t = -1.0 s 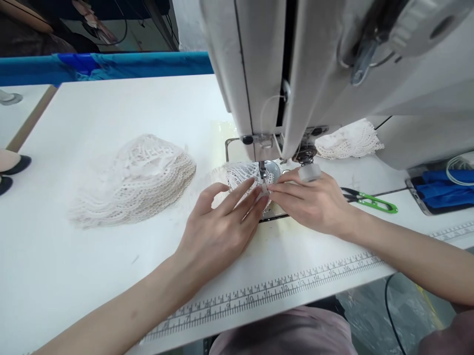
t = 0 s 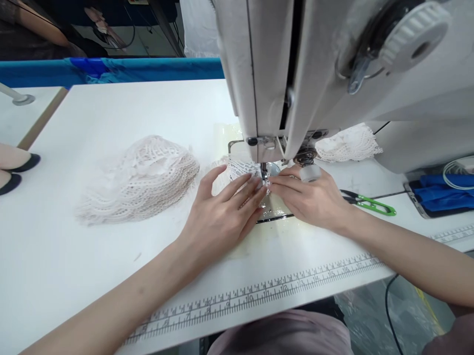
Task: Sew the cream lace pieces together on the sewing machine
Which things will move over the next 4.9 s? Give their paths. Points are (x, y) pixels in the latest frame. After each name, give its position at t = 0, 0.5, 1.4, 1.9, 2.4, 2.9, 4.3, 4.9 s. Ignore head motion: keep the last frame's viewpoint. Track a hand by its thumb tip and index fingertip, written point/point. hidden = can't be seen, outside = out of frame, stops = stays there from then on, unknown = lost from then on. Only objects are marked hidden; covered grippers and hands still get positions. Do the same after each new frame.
cream lace piece: (244, 172) (245, 175) (239, 166) (236, 167) (237, 172) (265, 203) (280, 193) (279, 182)
left hand: (261, 205)/(273, 190) (261, 213)/(273, 196) (261, 202)/(271, 187) (262, 201)/(270, 186) (247, 188)/(258, 171) (245, 193)/(266, 186) (253, 204)/(273, 195) (255, 209)/(271, 201)
right hand: (285, 187)/(272, 188) (282, 191)/(271, 192) (285, 183)/(274, 184) (287, 184)/(275, 184) (278, 197)/(258, 192) (275, 202)/(274, 199) (278, 187)/(275, 184) (287, 192)/(276, 197)

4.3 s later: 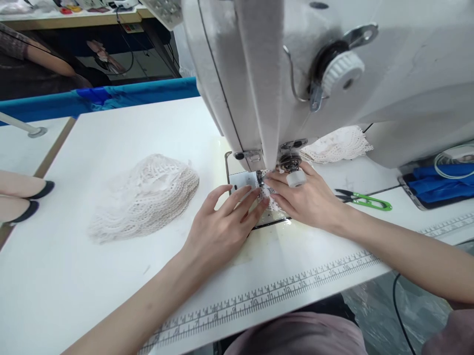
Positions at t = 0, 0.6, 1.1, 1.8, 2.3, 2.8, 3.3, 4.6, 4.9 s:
cream lace piece: (276, 197) (274, 187) (272, 184) (271, 181) (269, 180) (267, 178) (269, 176) (268, 202) (275, 198)
left hand: (251, 211)/(269, 201) (253, 216)/(268, 206) (251, 213)/(272, 205) (249, 206)/(264, 195) (247, 203)/(259, 194) (245, 198)/(256, 186) (246, 199)/(258, 186) (256, 208)/(270, 198) (258, 220)/(271, 221)
right hand: (274, 192)/(271, 190) (282, 196)/(272, 201) (283, 195)/(270, 197) (283, 193)/(269, 191) (284, 194)/(270, 196) (281, 192)/(268, 192) (280, 192)/(267, 190) (275, 226)/(276, 222) (282, 196)/(277, 194)

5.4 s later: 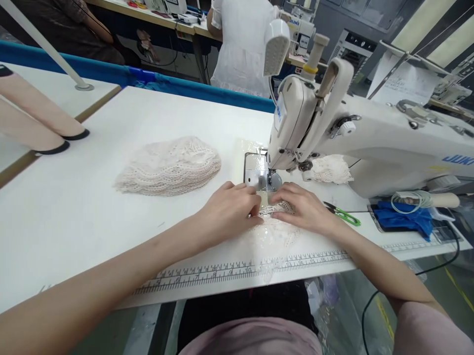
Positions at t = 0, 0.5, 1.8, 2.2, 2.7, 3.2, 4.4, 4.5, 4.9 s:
cream lace piece: (274, 223) (233, 259) hidden hidden hidden hidden hidden hidden hidden
cream lace piece: hidden hidden (327, 162) (329, 163) (269, 215) (271, 216) (277, 224) (276, 226) (267, 222)
left hand: (260, 219)/(253, 217) (217, 272)/(225, 236) unknown
right hand: (274, 214)/(272, 205) (234, 231)/(237, 232) (309, 180)/(306, 176) (309, 170)/(309, 174) (265, 215)/(264, 213) (278, 200)/(279, 201) (287, 216)/(282, 221) (291, 216)/(288, 220) (275, 195)/(271, 198)

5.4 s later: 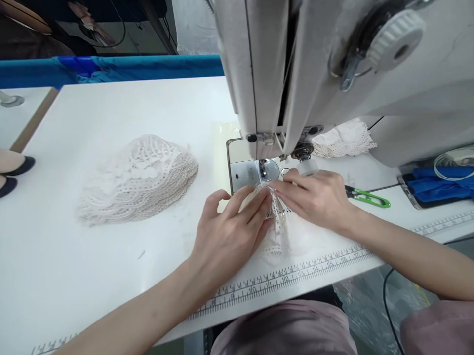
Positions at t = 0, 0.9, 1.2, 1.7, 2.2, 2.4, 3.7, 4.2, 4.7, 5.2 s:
cream lace piece: (274, 219) (274, 206) (275, 205) (274, 201) (268, 194) (269, 192) (265, 190) (266, 183) (264, 180) (264, 176)
left hand: (269, 213)/(273, 200) (265, 204)/(272, 187) (265, 203)/(271, 186) (264, 197)/(271, 182) (257, 217)/(258, 219) (257, 206)/(256, 212) (260, 214)/(273, 202) (258, 203)/(271, 192) (256, 192)/(269, 183) (260, 180)/(264, 193)
right hand: (278, 186)/(274, 182) (277, 182)/(272, 173) (277, 181)/(270, 171) (279, 181)/(276, 174) (290, 204)/(290, 212) (287, 198)/(285, 200) (281, 198)/(279, 205) (279, 189)/(274, 193) (278, 184)/(273, 181) (272, 181)/(271, 180)

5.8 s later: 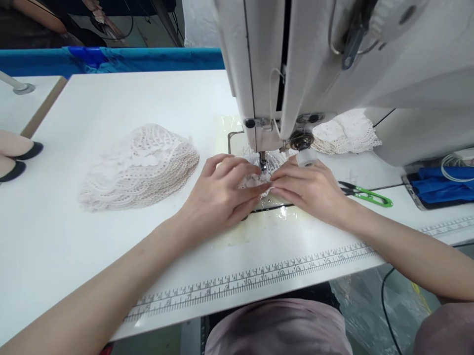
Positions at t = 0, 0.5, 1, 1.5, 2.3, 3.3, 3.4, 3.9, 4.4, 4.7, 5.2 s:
cream lace piece: (264, 173) (262, 169) (256, 163) (257, 162) (250, 151) (250, 167) (264, 187) (269, 196) (270, 193) (271, 194) (267, 187)
left hand: (259, 194)/(267, 191) (259, 205)/(271, 189) (257, 193)/(269, 176) (260, 200)/(268, 181) (264, 195)/(266, 171) (258, 191)/(259, 177) (251, 187)/(260, 178) (259, 195)/(269, 183) (263, 194)/(270, 181) (263, 194)/(268, 180) (269, 219)/(269, 197)
right hand: (272, 188)/(273, 189) (276, 188)/(273, 192) (275, 178)/(272, 180) (273, 188)/(271, 180) (273, 180)/(272, 174) (288, 174)/(271, 173) (287, 177)/(268, 178) (287, 180)/(272, 179) (287, 178)/(274, 179) (287, 178)/(273, 176) (282, 187)/(273, 189)

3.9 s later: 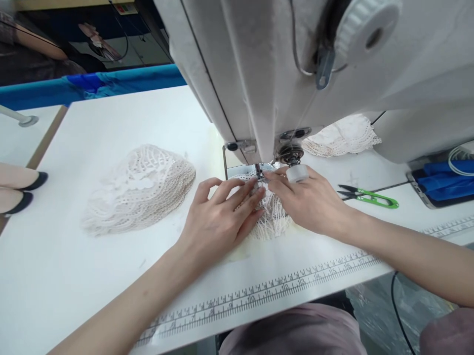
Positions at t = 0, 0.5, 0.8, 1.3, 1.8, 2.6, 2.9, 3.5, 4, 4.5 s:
cream lace piece: (268, 207) (268, 205) (270, 205) (265, 199) (264, 199) (263, 194) (260, 194) (258, 189) (253, 178) (251, 172)
left hand: (258, 208)/(267, 194) (261, 207)/(267, 192) (261, 207)/(266, 192) (269, 232)/(267, 209) (258, 217)/(266, 196) (251, 208)/(263, 191) (248, 208)/(265, 191) (248, 209)/(267, 193) (255, 214)/(268, 199) (256, 205)/(269, 190)
right hand: (285, 189)/(270, 189) (285, 188)/(272, 188) (285, 187)/(271, 186) (279, 199)/(271, 200) (280, 198)/(270, 203) (277, 195)/(267, 200) (276, 197)/(267, 198) (276, 196)/(266, 198) (278, 195)/(268, 195) (282, 187)/(267, 189)

